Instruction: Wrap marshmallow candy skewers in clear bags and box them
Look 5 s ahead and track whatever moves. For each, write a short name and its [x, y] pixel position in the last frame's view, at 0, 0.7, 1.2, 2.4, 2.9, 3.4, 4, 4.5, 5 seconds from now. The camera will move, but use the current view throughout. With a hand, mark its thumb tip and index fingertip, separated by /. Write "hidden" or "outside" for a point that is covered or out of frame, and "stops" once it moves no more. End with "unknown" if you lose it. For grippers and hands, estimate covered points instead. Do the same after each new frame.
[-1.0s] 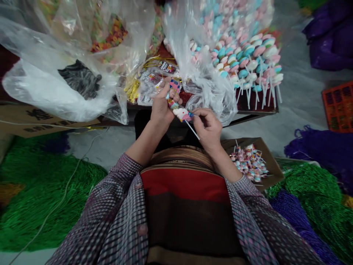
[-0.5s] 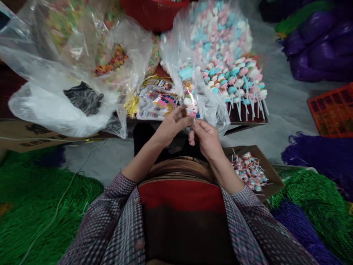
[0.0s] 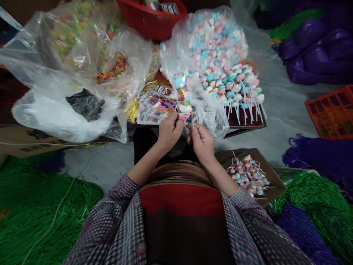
marshmallow skewer in a clear printed bag: [184, 102] [179, 105] [179, 104] [187, 119] [193, 125] [191, 113] [147, 103] [143, 102] [144, 102]
left hand: [181, 119]/[178, 125] [189, 113]/[187, 113] [184, 111]/[188, 115] [183, 122]/[183, 125] [196, 139]/[191, 146] [190, 124]/[188, 135] [148, 110]/[152, 119] [147, 109]/[151, 116] [148, 108]/[151, 115]
right hand: [190, 125]/[185, 127] [186, 128]/[181, 133] [186, 127]/[182, 133] [198, 108]/[185, 108] [196, 123]/[183, 118] [187, 116]/[185, 110] [161, 81]/[162, 84] [163, 78]/[165, 80] [163, 84]/[167, 85]

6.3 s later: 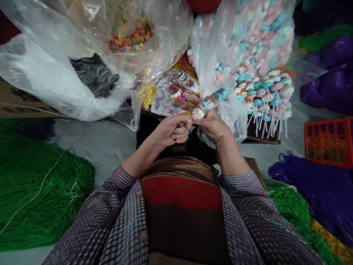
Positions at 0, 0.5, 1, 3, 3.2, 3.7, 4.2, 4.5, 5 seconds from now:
marshmallow skewer in a clear printed bag: [205, 107] [194, 91] [194, 88] hidden hidden hidden hidden hidden hidden
gold twist tie: [190, 117] [188, 107] [188, 107] hidden hidden hidden hidden hidden hidden
left hand: [189, 115]/[187, 127] [186, 97]/[187, 114] [187, 96]/[193, 87] [212, 120]/[218, 113] [202, 110]/[209, 106] [204, 111]/[210, 108] [203, 111]/[211, 107] [201, 111]/[208, 107] [197, 108]/[204, 105]
right hand: [189, 120]/[187, 109] [187, 106]/[188, 111] [191, 107]/[192, 112] [255, 182]/[253, 181] [234, 171]/[238, 168] [235, 167]/[234, 168] [246, 196]/[245, 200] [227, 186]/[229, 178] [235, 176]/[236, 172]

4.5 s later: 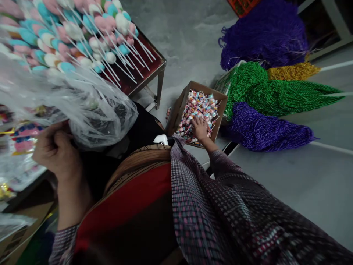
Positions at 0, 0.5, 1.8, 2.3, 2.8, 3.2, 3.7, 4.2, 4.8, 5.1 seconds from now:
small clear bag with colorful print: hidden hidden hidden hidden hidden hidden [46, 140] [47, 138] outside outside
left hand: [62, 136]/[63, 123] [60, 134]/[64, 122] [61, 135]/[62, 123] [65, 136]/[65, 126] [70, 137]/[79, 128] [70, 136]/[76, 128] [31, 142]/[31, 141] [29, 139]/[24, 138] outside [3, 154]/outside
right hand: [194, 128]/[191, 120] [192, 114]/[191, 109] unknown

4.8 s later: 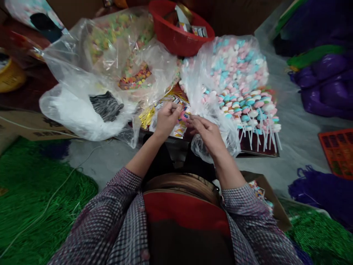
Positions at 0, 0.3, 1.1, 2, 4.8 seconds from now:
small clear bag with colorful print: [181, 116] [188, 120] [196, 132] [199, 132] hidden
left hand: [180, 106]/[179, 112] [193, 121]/[190, 116] [200, 133]/[192, 137] [199, 133]/[195, 136] unknown
right hand: [191, 120]/[186, 118] [193, 120]/[190, 124] [202, 127]/[200, 131] [204, 126]/[202, 136] [247, 102]/[247, 110]

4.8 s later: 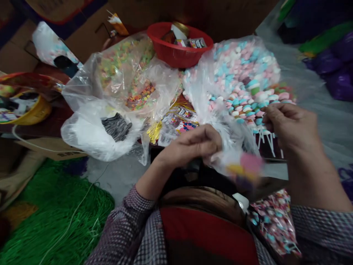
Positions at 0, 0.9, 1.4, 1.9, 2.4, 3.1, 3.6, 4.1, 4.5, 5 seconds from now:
small clear bag with colorful print: hidden [207, 117] [210, 114] [207, 122] [208, 130] [207, 133] [206, 134] [210, 138] [210, 142] [213, 147]
pink-topped marshmallow skewer: hidden hidden hidden [227, 111] [225, 125] [224, 135] [220, 135] [241, 113] [218, 116] [220, 119]
right hand: [261, 106]/[262, 115] [238, 104]/[237, 112] [223, 108]/[224, 115] [241, 112]/[237, 120] [246, 145]/[239, 147] [242, 151]/[236, 152] [231, 150]/[229, 154] [231, 136]/[228, 137] [219, 138]/[214, 137] [220, 141]/[218, 141]

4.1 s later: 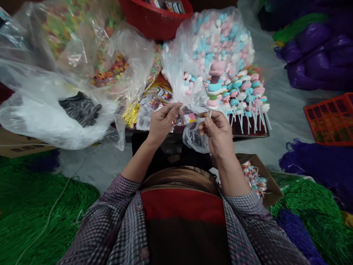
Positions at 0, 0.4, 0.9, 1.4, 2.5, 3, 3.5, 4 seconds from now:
small clear bag with colorful print: [186, 118] [186, 122] [190, 127] [187, 126] [176, 119] [179, 122] [181, 122] [192, 128]
pink-topped marshmallow skewer: [215, 90] [194, 94] [196, 98] [190, 104] [209, 116] [208, 125] [220, 116] [184, 108]
left hand: [180, 105]/[183, 106] [184, 112]/[183, 114] [191, 123]/[186, 124] [191, 128]/[186, 127] [170, 115]/[170, 119] [174, 118]/[172, 122] [175, 119]/[173, 122] [191, 125]/[188, 126]
right hand: [205, 114]/[203, 117] [194, 117]/[191, 118] [195, 121]/[195, 121] [191, 125]/[191, 127] [224, 132]/[219, 132] [228, 136]/[221, 134] [230, 134]/[226, 132] [199, 124]/[193, 125]

